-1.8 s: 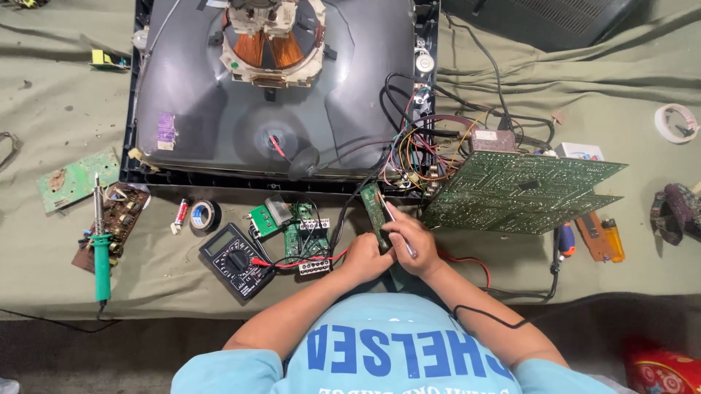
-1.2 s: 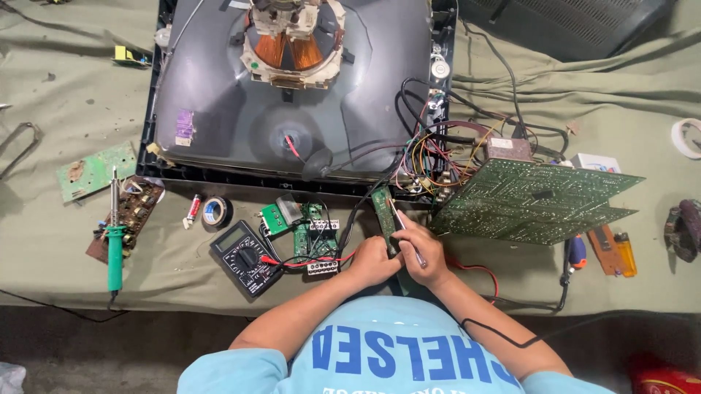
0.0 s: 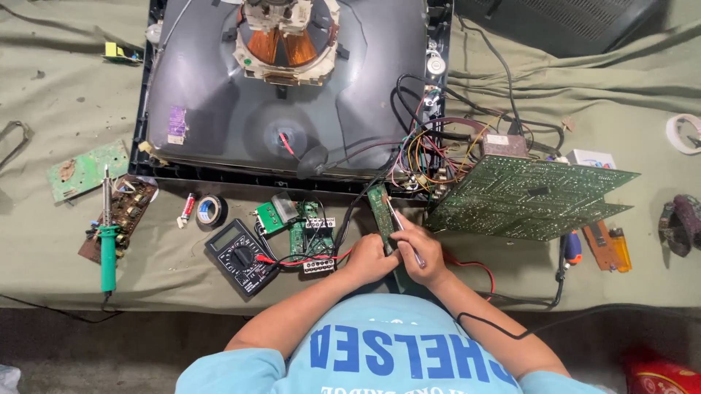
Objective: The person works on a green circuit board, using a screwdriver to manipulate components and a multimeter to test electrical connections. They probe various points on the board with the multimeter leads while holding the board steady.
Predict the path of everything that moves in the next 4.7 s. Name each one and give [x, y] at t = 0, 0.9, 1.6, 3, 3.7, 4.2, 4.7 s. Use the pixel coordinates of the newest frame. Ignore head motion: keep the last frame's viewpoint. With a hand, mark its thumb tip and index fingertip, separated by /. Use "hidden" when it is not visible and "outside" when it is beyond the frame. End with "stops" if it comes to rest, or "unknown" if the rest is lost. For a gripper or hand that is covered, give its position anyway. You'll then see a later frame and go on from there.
thin screwdriver with clear handle: [404, 232] [403, 227] [402, 230] [421, 246] [422, 258] [420, 271] [403, 279]
left hand: [405, 246]/[382, 260] [407, 247]/[384, 260] [405, 247]/[385, 257] [409, 241]/[379, 254] [402, 243]/[380, 256] [391, 238]/[398, 231] [374, 227]/[394, 236]
right hand: [401, 241]/[391, 237] [399, 236]/[390, 231] [398, 239]/[390, 235] [418, 256]/[409, 252] [422, 266]/[412, 260] [418, 278]/[410, 273] [397, 289]/[393, 281]

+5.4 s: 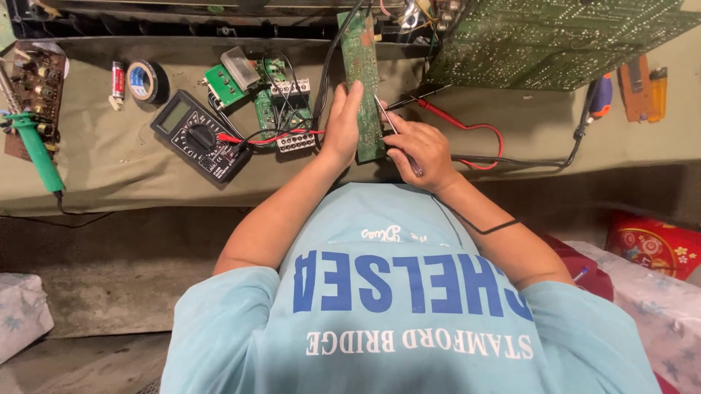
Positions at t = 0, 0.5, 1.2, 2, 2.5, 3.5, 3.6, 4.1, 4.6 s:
thin screwdriver with clear handle: [398, 136] [402, 117] [412, 122] [411, 124] [408, 122] [421, 124] [425, 120] [429, 125] [423, 126]
left hand: [355, 83]/[362, 86] [364, 80]/[357, 70] [368, 85]/[364, 70] [380, 95]/[373, 85] [381, 98]/[375, 83] [380, 101]/[377, 88] [379, 104]/[377, 87] [379, 108]/[364, 78] [376, 111]/[368, 80]
right hand: [388, 150]/[384, 141] [396, 132]/[390, 124] [410, 134]/[400, 130] [409, 135]/[400, 131] [405, 134]/[398, 133] [425, 123]/[408, 134] [438, 116]/[416, 130] [437, 124]/[418, 138] [419, 131]/[413, 135]

